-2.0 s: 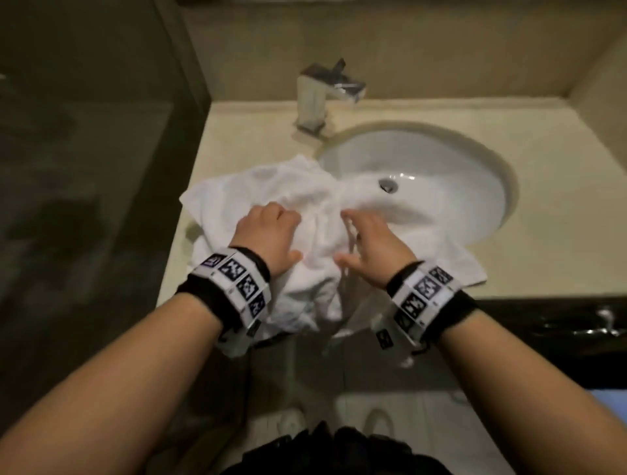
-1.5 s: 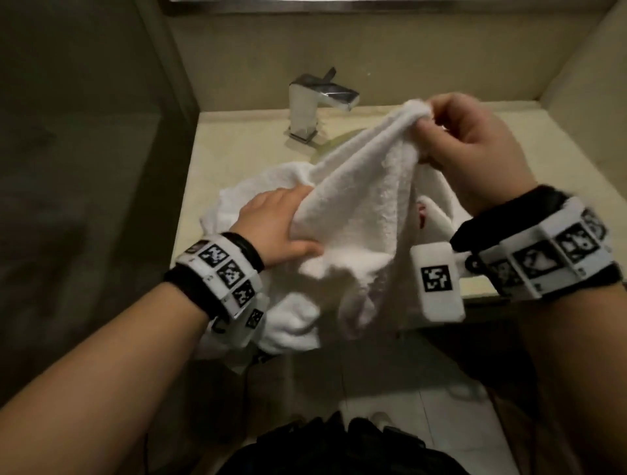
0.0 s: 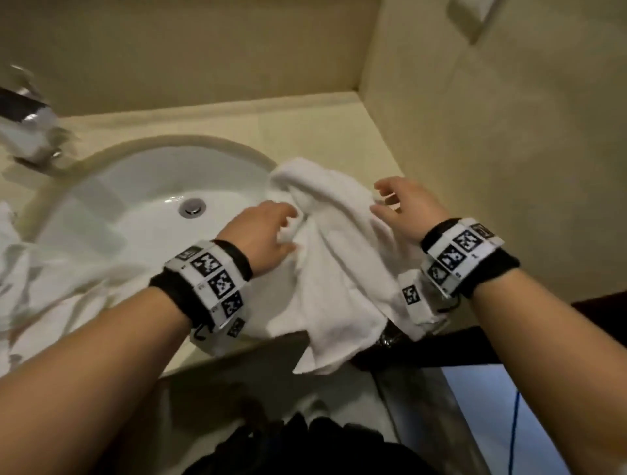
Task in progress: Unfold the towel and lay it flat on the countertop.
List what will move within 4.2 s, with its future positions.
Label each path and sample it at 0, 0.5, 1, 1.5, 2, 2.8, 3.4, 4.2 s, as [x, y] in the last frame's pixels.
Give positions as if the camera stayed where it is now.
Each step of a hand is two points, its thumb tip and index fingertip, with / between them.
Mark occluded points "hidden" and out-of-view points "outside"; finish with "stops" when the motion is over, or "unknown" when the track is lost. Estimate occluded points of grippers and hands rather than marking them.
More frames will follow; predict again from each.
white towel with red flower logo: [333, 260] [343, 234] [408, 255] [369, 251] [339, 247] [300, 250] [276, 162] [285, 183]
left hand: [296, 242]/[296, 213] [388, 314]/[402, 268] [458, 187]/[442, 126] outside outside [185, 92]/[196, 85] [146, 78]/[160, 89] [199, 125]/[199, 124]
right hand: [368, 207]/[373, 190] [418, 283]/[423, 278] [448, 66]/[463, 71] [400, 123]/[456, 44] [438, 127]/[449, 161] [396, 205]/[398, 214] [373, 82]/[378, 83] [356, 123]/[354, 120]

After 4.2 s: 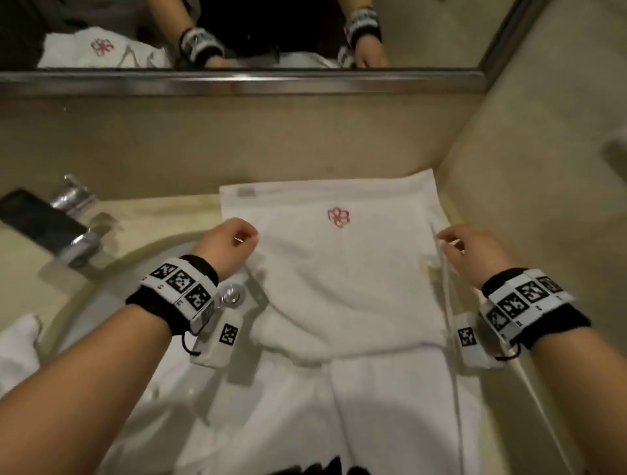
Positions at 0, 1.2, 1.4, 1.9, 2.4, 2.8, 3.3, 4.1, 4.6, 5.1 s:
white towel with red flower logo: [353, 328] [392, 409] [398, 425] [406, 440] outside [376, 453] [360, 340] [349, 328] [338, 315] [335, 315]
left hand: [257, 238]/[257, 233] outside/[400, 454] outside outside/[337, 434] outside outside [233, 463]/[234, 449] [242, 253]/[242, 260] [229, 246]/[234, 247] [212, 242]/[217, 252]
right hand: [443, 246]/[438, 237] outside/[391, 440] [378, 473]/[402, 422] [508, 440]/[490, 434] [609, 465]/[586, 447] outside [503, 370]/[509, 359] [441, 239]/[448, 225] [431, 213]/[439, 199] [426, 232]/[425, 227]

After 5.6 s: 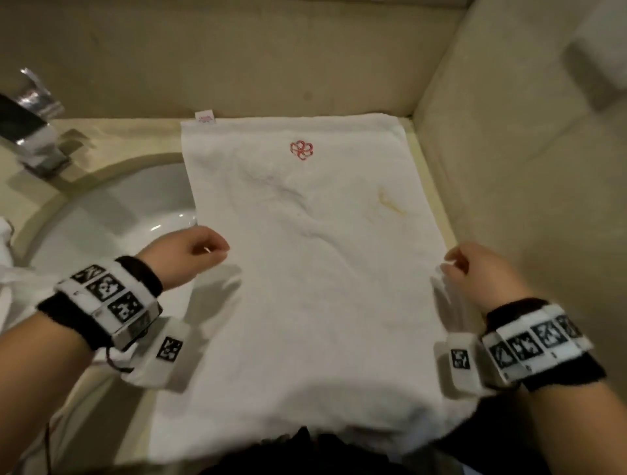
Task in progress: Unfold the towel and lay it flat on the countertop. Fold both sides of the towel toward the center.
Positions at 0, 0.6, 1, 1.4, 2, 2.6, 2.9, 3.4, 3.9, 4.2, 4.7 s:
white towel with red flower logo: [318, 279] [332, 304] [328, 305] [321, 314] [291, 306] [289, 317] [293, 306] [389, 314] [383, 257] [347, 242] [346, 223]
left hand: [226, 252]/[228, 249] [222, 400]/[220, 393] [201, 439]/[203, 406] [181, 446]/[216, 412] [233, 400]/[246, 376] [227, 356]/[251, 358] [251, 336]/[260, 328] [416, 283]/[420, 279] [380, 254]/[389, 253] [317, 207]/[327, 204] [222, 146]/[245, 150]
right hand: [441, 264]/[445, 258] [497, 339]/[494, 342] [492, 372]/[491, 366] [478, 381]/[476, 370] [190, 454]/[229, 425] outside outside outside [439, 312]/[442, 293] [408, 269]/[408, 274] [315, 187]/[318, 192]

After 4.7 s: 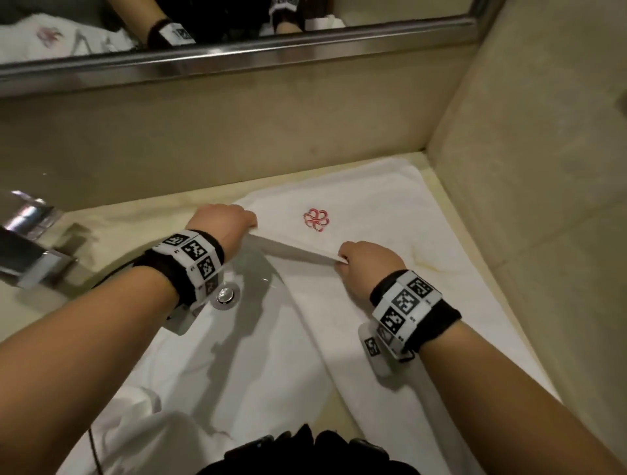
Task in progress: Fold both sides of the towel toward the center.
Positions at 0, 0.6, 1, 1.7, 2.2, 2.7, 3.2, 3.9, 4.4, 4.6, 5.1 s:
white towel with red flower logo: [377, 289] [398, 281] [392, 271] [393, 267] [390, 269] [391, 273] [406, 297] [421, 328] [426, 338] [427, 343] [412, 378]
left hand: [232, 226]/[256, 222] [302, 178]/[299, 170] [337, 208]/[319, 201] [332, 202]/[315, 204] [319, 176]/[314, 178] [331, 202]/[313, 196] [340, 222]/[316, 217] [367, 290]/[361, 292] [371, 304]/[367, 299] [380, 322]/[375, 317] [357, 363]/[355, 354]
right hand: [338, 256]/[341, 258] [439, 234]/[445, 245] [410, 189]/[420, 194] [426, 188]/[434, 193] [412, 176]/[426, 181] [426, 198]/[438, 205] [475, 257]/[463, 260] [496, 318]/[477, 302] [500, 309]/[502, 315] [516, 321]/[504, 327] [479, 372]/[482, 375]

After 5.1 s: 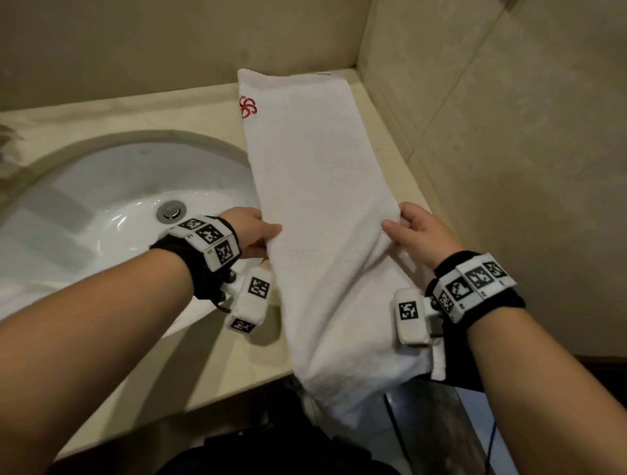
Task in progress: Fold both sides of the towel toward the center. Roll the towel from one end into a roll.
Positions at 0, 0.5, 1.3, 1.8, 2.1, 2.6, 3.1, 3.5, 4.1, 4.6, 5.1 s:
white towel with red flower logo: [328, 235] [331, 237] [337, 255] [343, 256] [349, 255] [350, 262] [350, 260] [350, 255] [335, 240] [323, 187] [324, 203]
left hand: [282, 228]/[282, 225] [298, 284]/[298, 279] [302, 327]/[289, 324] [307, 337]/[289, 336] [304, 331]/[298, 331] [301, 333]/[298, 327] [307, 325]/[297, 338] [310, 313]/[300, 328] [264, 213]/[256, 206] [268, 138]/[257, 112] [251, 146]/[258, 135]
right hand: [380, 223]/[381, 221] [394, 267]/[388, 252] [430, 265]/[433, 282] [445, 288]/[444, 303] [446, 315]/[447, 320] [439, 337]/[438, 337] [441, 302]/[444, 315] [433, 284]/[439, 293] [376, 181]/[370, 182] [329, 135]/[329, 109] [344, 137]/[338, 130]

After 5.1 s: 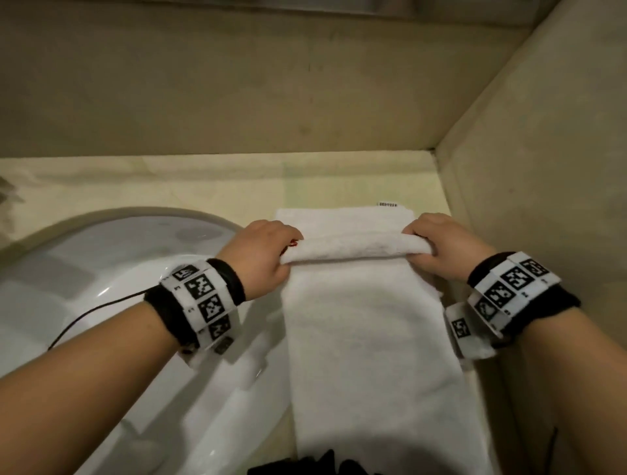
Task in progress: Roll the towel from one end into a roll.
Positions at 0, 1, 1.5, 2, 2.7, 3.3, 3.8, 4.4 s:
white towel with red flower logo: [367, 333] [376, 288] [363, 258] [365, 273] [385, 372] [387, 374] [387, 374] [386, 382]
left hand: [292, 254]/[303, 237] [306, 129]/[303, 106] [304, 159]/[294, 142] [289, 175]/[278, 156] outside outside outside outside
right hand: [408, 254]/[401, 239] [444, 149]/[454, 124] [410, 151]/[416, 138] [432, 166]/[427, 167] outside outside outside outside

